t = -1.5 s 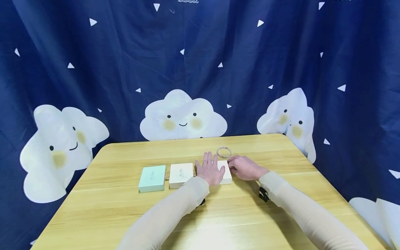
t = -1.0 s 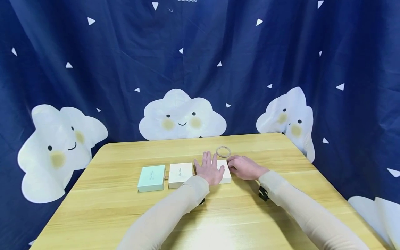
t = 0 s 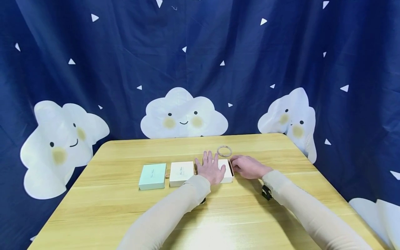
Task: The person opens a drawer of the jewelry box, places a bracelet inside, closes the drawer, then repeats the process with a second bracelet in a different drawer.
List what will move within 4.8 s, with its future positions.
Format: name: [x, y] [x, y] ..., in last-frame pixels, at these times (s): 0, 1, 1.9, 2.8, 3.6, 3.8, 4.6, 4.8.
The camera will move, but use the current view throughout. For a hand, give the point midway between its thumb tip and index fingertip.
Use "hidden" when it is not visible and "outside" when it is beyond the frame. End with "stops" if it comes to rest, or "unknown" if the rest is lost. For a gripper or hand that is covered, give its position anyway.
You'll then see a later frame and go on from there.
right hand: [233, 171] [236, 170] [242, 169] [247, 169] [238, 156] [234, 153] [223, 151] [223, 152]

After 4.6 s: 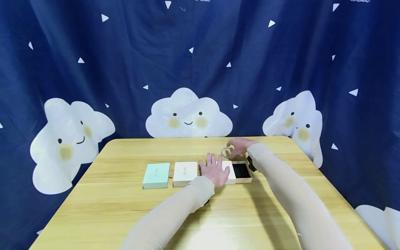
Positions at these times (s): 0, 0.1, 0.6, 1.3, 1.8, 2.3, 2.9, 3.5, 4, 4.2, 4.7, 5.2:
silver bangle bracelet: [226, 153] [226, 152] [225, 152] [225, 152] [225, 152] [225, 153] [226, 153] [231, 151] [233, 156] [235, 158] [237, 163] [240, 167]
right hand: [228, 153] [227, 153] [224, 155] [223, 155] [225, 154] [225, 154] [225, 152] [228, 154] [232, 158] [233, 159] [237, 165] [240, 168]

